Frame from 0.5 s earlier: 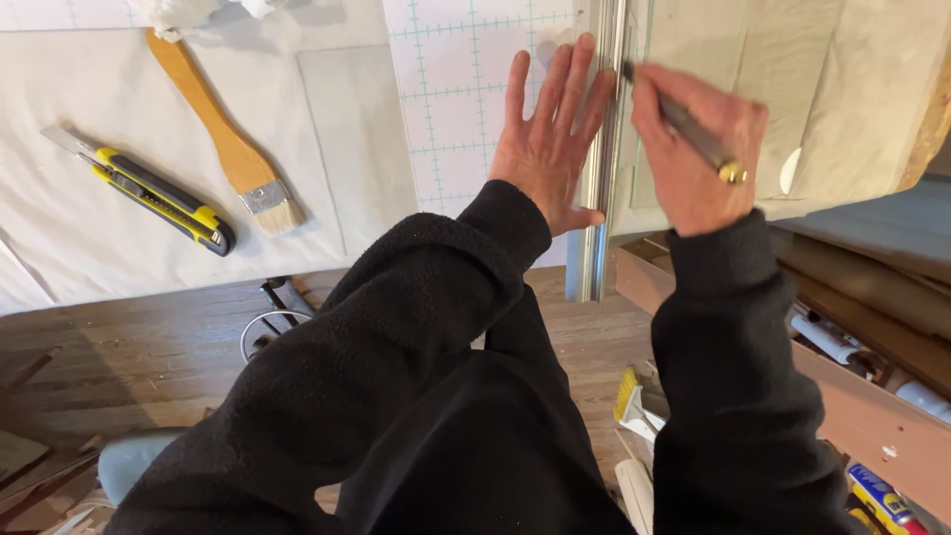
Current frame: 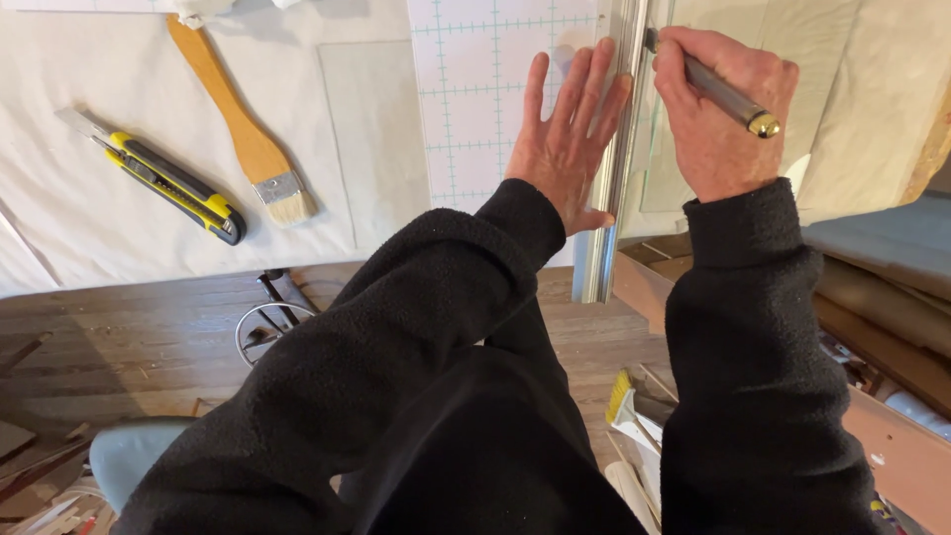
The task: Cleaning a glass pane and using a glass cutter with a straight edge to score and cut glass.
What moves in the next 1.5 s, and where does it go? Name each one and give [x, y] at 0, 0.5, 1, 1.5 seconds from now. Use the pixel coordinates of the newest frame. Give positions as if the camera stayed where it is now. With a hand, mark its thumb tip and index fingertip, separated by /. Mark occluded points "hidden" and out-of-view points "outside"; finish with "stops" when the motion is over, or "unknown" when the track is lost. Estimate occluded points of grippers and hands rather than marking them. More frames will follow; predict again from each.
glass cutter with brass end cap: [713, 88] [711, 96] [698, 160] [670, 329]
right hand: [671, 45]/[662, 34] [670, 50]/[662, 51] [664, 117]/[655, 116] [630, 283]/[632, 270]

